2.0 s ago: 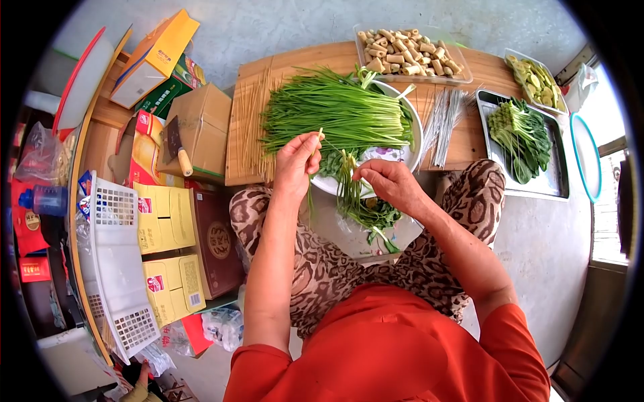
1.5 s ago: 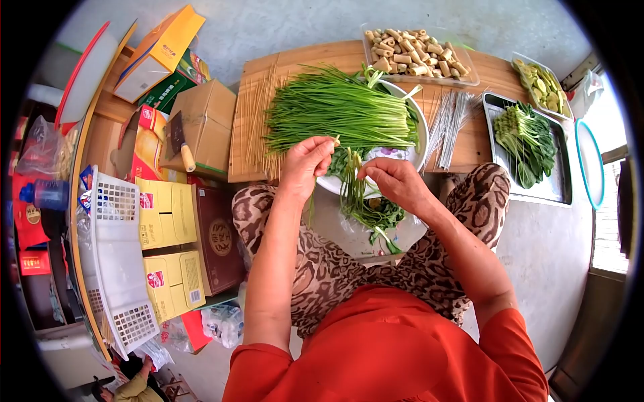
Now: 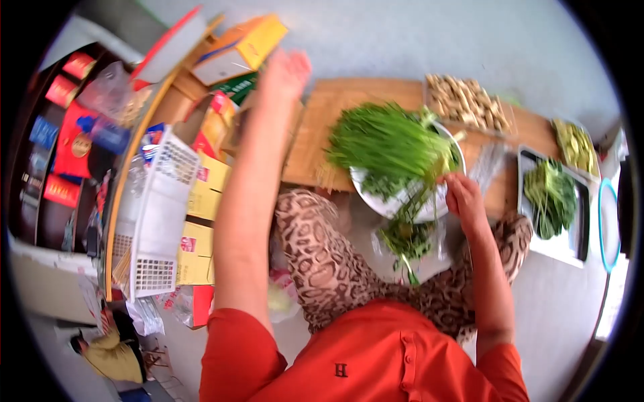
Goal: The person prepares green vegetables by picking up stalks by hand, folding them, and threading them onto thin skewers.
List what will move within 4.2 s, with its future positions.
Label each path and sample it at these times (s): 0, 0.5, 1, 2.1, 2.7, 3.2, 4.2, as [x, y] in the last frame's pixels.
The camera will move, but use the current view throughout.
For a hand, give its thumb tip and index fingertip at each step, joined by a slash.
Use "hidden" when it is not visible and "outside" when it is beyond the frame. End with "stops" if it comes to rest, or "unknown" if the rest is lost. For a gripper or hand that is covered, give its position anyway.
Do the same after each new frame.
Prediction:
skewer threaded with chives: [423, 189] [468, 179] [488, 178] [482, 182] [464, 194] [413, 180] [411, 181]
small bunch of chives: hidden hidden [424, 149] [400, 104] [359, 161] [373, 173] [377, 181]
left hand: [280, 51]/[290, 52] [436, 123]/[439, 124] [431, 155]/[437, 144] [410, 99]/[406, 90] [360, 114]/[360, 112] [382, 144]/[381, 144] [382, 146]/[385, 147]
right hand: [450, 176]/[440, 184] [487, 176]/[476, 181] [498, 175]/[487, 179] [491, 173]/[480, 178] [474, 182]/[463, 190] [418, 177]/[409, 188] [417, 186]/[409, 193]

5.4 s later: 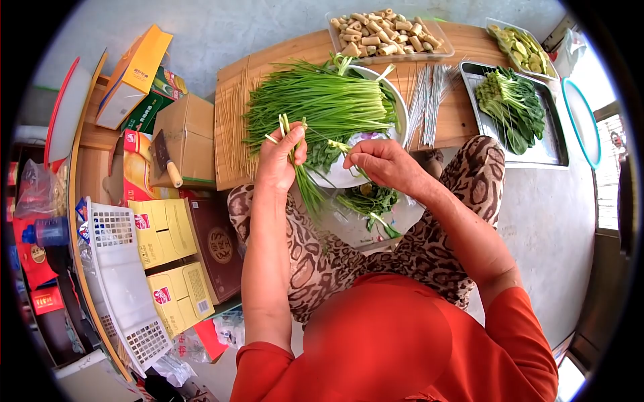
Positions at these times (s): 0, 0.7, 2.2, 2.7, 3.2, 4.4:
small bunch of chives: [298, 167] [313, 164] [296, 164] [297, 169] [295, 172] [285, 167]
left hand: [301, 130]/[303, 126] [311, 127]/[321, 128] [295, 130]/[299, 128] [295, 131]/[298, 129] [296, 134]/[299, 132] [280, 129]/[289, 125]

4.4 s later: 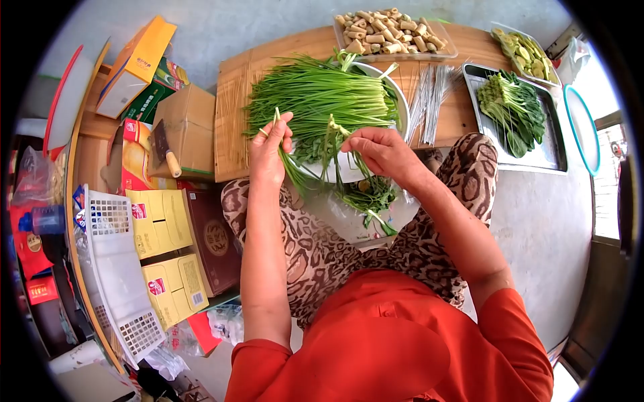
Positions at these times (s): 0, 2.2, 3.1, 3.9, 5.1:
skewer threaded with chives: [336, 141] [329, 150] [330, 153] [329, 147] hidden
small bunch of chives: [285, 159] [296, 165] [291, 169] [304, 167] [298, 168]
left hand: [282, 121]/[291, 117] [292, 124]/[297, 125] [294, 130]/[297, 128] [307, 128]/[313, 127] [290, 125]/[296, 124]
right hand: [353, 140]/[345, 153] [346, 155]/[340, 167] [347, 159]/[342, 169] [345, 151]/[340, 162] unknown

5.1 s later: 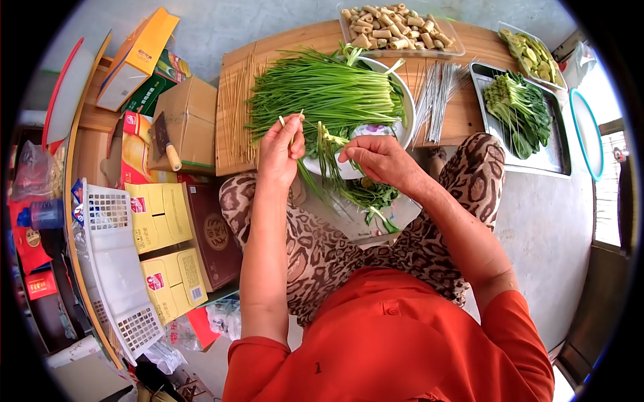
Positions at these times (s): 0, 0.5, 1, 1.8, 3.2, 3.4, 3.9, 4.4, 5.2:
small bunch of chives: [301, 164] [301, 164] [301, 165] [302, 166] [299, 149] [299, 149] [300, 150] [299, 151] [320, 157]

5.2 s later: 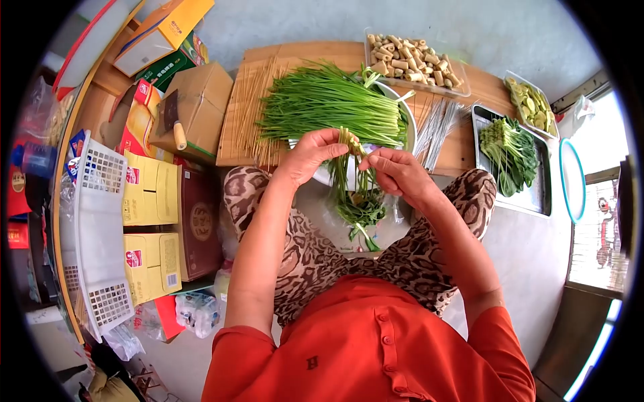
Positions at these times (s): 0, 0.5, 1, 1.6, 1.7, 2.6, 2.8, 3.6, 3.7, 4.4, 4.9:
skewer threaded with chives: [350, 153] [351, 155] [360, 192] [378, 244] [384, 250] hidden hidden [428, 227] [431, 226] [432, 225] [428, 216]
small bunch of chives: hidden hidden hidden hidden hidden hidden hidden [368, 116] [371, 116] [365, 103] [330, 42]
left hand: [346, 145]/[353, 139] [352, 132]/[361, 131] [367, 165]/[376, 160] [393, 224]/[404, 213] [389, 225]/[397, 212] [384, 143]/[385, 138] [385, 141]/[390, 135] [378, 121]/[379, 113] [379, 124]/[382, 114] [380, 107]/[377, 98] [336, 2]/[339, 2]
right hand: [374, 157]/[363, 170] [391, 166]/[381, 175] [402, 204]/[392, 213] [426, 237]/[411, 249] [435, 238]/[419, 247] [451, 237]/[439, 247] [453, 238]/[442, 247] [445, 237]/[435, 247] [448, 237]/[440, 245] [448, 235]/[440, 243] [448, 228]/[437, 236]

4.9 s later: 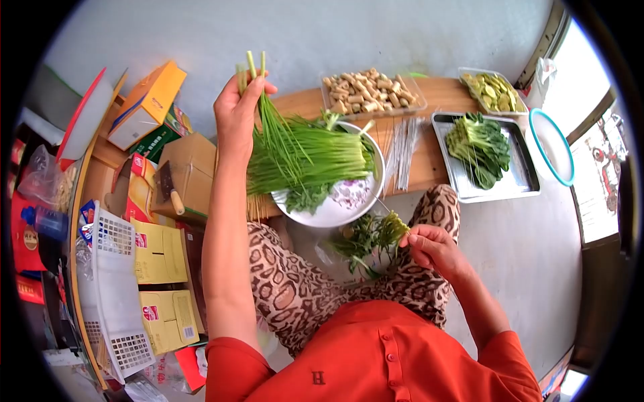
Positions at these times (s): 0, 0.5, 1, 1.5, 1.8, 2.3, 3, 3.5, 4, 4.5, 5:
skewer threaded with chives: [391, 230] [342, 207] [311, 202] [313, 204] [314, 205] [313, 206] [349, 181] [347, 188] [345, 192] [355, 187] [357, 188]
small bunch of chives: [267, 111] [274, 185] [277, 195] [281, 197] [282, 198] [281, 202] [282, 202] [338, 227] [331, 235] [252, 208] [259, 210]
left hand: [261, 77]/[266, 74] [266, 151]/[272, 150] [272, 168]/[279, 162] [278, 169]/[287, 165] [280, 170]/[287, 166] [283, 175]/[289, 172] [287, 172]/[295, 178] [365, 222]/[362, 220] [362, 228]/[358, 219] [241, 177]/[250, 173] [245, 179]/[254, 176]
right hand: [413, 235]/[405, 246] [364, 209]/[357, 221] [327, 199]/[321, 212] [328, 199]/[322, 211] [329, 200]/[324, 212] [329, 203]/[323, 215] [371, 178]/[364, 187] [360, 203]/[355, 200] [358, 210]/[359, 213] [379, 186]/[374, 197] [379, 186]/[375, 196]

